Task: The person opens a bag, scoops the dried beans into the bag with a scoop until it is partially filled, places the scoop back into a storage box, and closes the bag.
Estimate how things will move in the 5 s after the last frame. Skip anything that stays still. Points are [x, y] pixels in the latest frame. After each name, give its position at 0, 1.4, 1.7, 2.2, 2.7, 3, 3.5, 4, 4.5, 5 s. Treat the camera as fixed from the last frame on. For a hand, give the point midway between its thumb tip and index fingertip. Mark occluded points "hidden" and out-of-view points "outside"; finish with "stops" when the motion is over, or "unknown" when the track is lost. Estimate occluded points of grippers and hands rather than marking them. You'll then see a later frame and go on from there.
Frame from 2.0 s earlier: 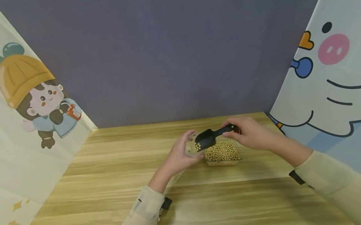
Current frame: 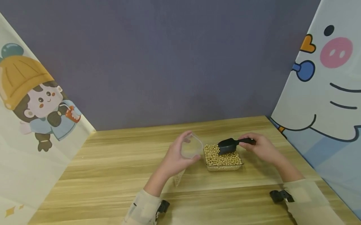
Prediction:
black plastic scoop: [232, 144] [232, 147] [235, 141] [217, 132] [208, 137] [211, 135] [230, 136] [245, 149] [242, 153] [231, 156]
right hand: [241, 142] [243, 146] [248, 139] [228, 127] [218, 131] [222, 132] [242, 134] [255, 148] [251, 151] [239, 157]

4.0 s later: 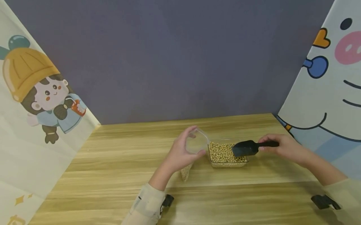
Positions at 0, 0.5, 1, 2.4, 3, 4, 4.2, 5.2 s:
black plastic scoop: [251, 148] [247, 151] [236, 154] [228, 153] [234, 147] [220, 133] [235, 127] [240, 146]
right hand: [261, 147] [257, 150] [245, 155] [238, 154] [245, 145] [233, 129] [248, 128] [250, 146]

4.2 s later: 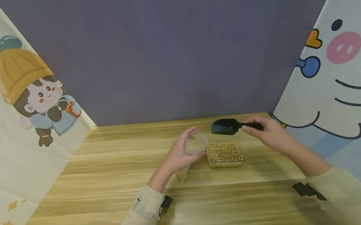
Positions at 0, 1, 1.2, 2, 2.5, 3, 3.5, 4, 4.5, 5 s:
black plastic scoop: [231, 126] [237, 145] [233, 147] [225, 147] [225, 148] [228, 147] [233, 130] [215, 134] [209, 136] [210, 137]
right hand: [245, 128] [247, 145] [243, 146] [236, 149] [237, 149] [241, 149] [247, 133] [232, 132] [224, 135] [222, 136]

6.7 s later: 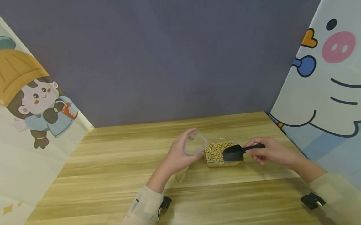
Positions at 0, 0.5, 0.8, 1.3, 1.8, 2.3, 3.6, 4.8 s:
black plastic scoop: [239, 152] [231, 152] [228, 153] [227, 153] [232, 153] [235, 149] [215, 134] [244, 147]
right hand: [249, 151] [238, 153] [234, 155] [235, 155] [241, 154] [245, 151] [224, 133] [250, 146]

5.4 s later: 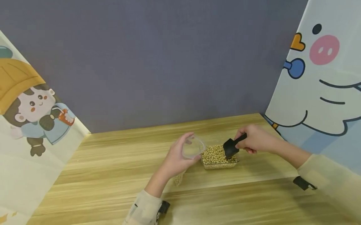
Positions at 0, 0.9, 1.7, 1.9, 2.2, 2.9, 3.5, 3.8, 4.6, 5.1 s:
black plastic scoop: [232, 146] [228, 146] [235, 152] [233, 154] [230, 155] [222, 155] [225, 155] [227, 152] [216, 127] [208, 131]
left hand: [199, 146] [200, 145] [199, 146] [198, 146] [198, 145] [197, 145] [195, 144] [192, 141] [195, 142] [196, 142]
right hand: [239, 146] [233, 147] [241, 153] [240, 155] [237, 156] [231, 155] [235, 154] [237, 152] [228, 124] [218, 127]

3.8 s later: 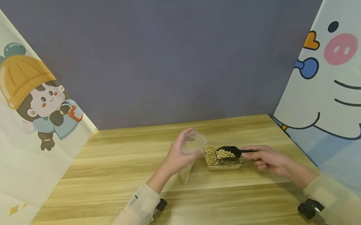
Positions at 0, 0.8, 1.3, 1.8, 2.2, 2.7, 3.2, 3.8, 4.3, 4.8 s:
black plastic scoop: [234, 153] [224, 126] [215, 131] [214, 130] [222, 126] [243, 143] [238, 146] [233, 148] [227, 151] [225, 151]
right hand: [245, 153] [236, 124] [226, 127] [222, 126] [232, 123] [252, 141] [246, 144] [241, 147] [235, 151] [233, 152]

